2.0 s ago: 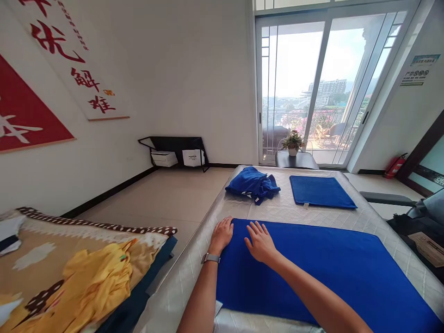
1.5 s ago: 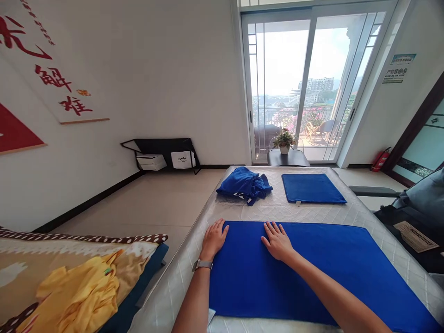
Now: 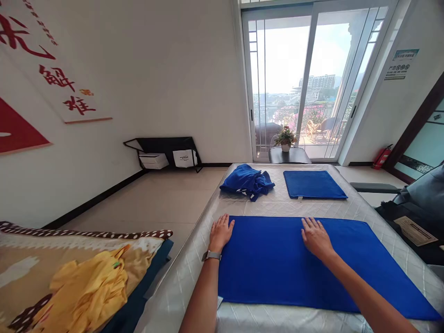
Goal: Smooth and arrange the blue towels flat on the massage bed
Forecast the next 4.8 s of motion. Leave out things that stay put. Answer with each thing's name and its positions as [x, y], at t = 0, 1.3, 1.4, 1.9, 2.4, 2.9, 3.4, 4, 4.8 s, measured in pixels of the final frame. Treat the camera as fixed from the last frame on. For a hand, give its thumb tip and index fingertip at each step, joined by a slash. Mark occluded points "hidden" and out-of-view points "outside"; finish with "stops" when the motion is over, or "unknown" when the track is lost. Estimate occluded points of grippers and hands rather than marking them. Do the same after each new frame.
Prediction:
right hand: [304, 232]/[303, 220] [380, 281]/[378, 266] [382, 281]/[383, 265] [267, 254]/[267, 238] [233, 234]/[235, 222] [293, 226]/[295, 215] [352, 228]/[357, 220] [353, 225]/[355, 217] [260, 254]/[264, 235]

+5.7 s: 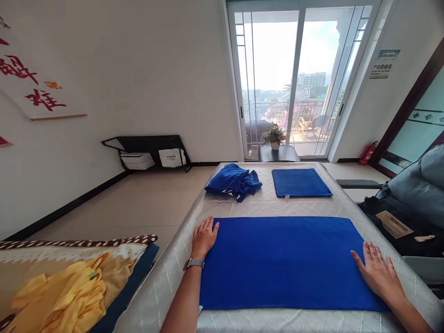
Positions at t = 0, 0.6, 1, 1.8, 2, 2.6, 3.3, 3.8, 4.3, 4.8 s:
right hand: [355, 256]/[365, 243] [200, 299]/[212, 261] [228, 285]/[238, 254] [360, 271]/[364, 255] [367, 270]/[371, 255] [228, 255]/[233, 235] [288, 229]/[291, 218] [337, 227]/[338, 218] [335, 227]/[333, 217] [231, 244]/[234, 228]

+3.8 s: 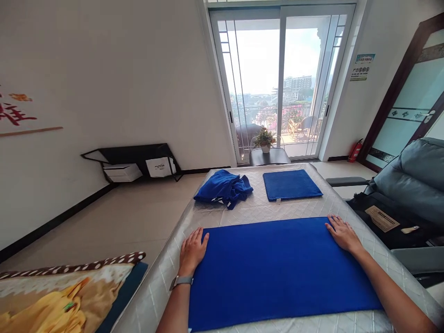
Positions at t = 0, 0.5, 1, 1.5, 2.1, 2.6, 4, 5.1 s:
right hand: [328, 226]/[329, 216] [326, 226]/[324, 217] [220, 256]/[224, 237] [265, 242]/[268, 227] [328, 229]/[329, 219] unknown

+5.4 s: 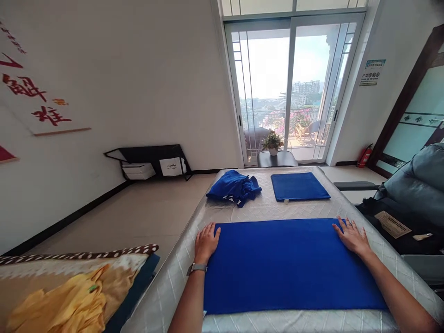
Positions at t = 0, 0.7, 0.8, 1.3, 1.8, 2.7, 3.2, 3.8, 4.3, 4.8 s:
right hand: [334, 227]/[339, 218] [229, 253]/[236, 234] [233, 251]/[239, 232] [295, 232]/[302, 220] [335, 229]/[341, 220] [218, 265]/[226, 246] [282, 256]/[287, 238] [350, 249]/[352, 236] [249, 265]/[253, 244] [239, 286]/[243, 258]

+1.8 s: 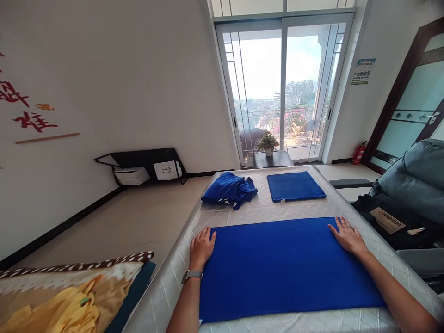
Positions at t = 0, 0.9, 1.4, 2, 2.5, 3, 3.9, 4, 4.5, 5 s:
right hand: [330, 227]/[336, 218] [212, 272]/[221, 250] [278, 258]/[283, 239] [345, 246]/[347, 233] [244, 270]/[248, 248] [234, 292]/[238, 262] [358, 259]/[360, 244] [350, 255]/[355, 239] [229, 266]/[235, 245] [247, 241]/[253, 227]

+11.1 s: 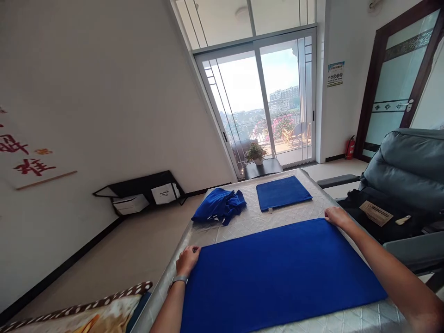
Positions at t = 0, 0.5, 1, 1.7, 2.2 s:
large flat blue towel: [276, 275] [275, 268] stops
left hand: [199, 247]/[199, 250] [199, 242]/[199, 245] [198, 240]/[199, 238] [370, 289]/[358, 278] [374, 283]/[372, 276]

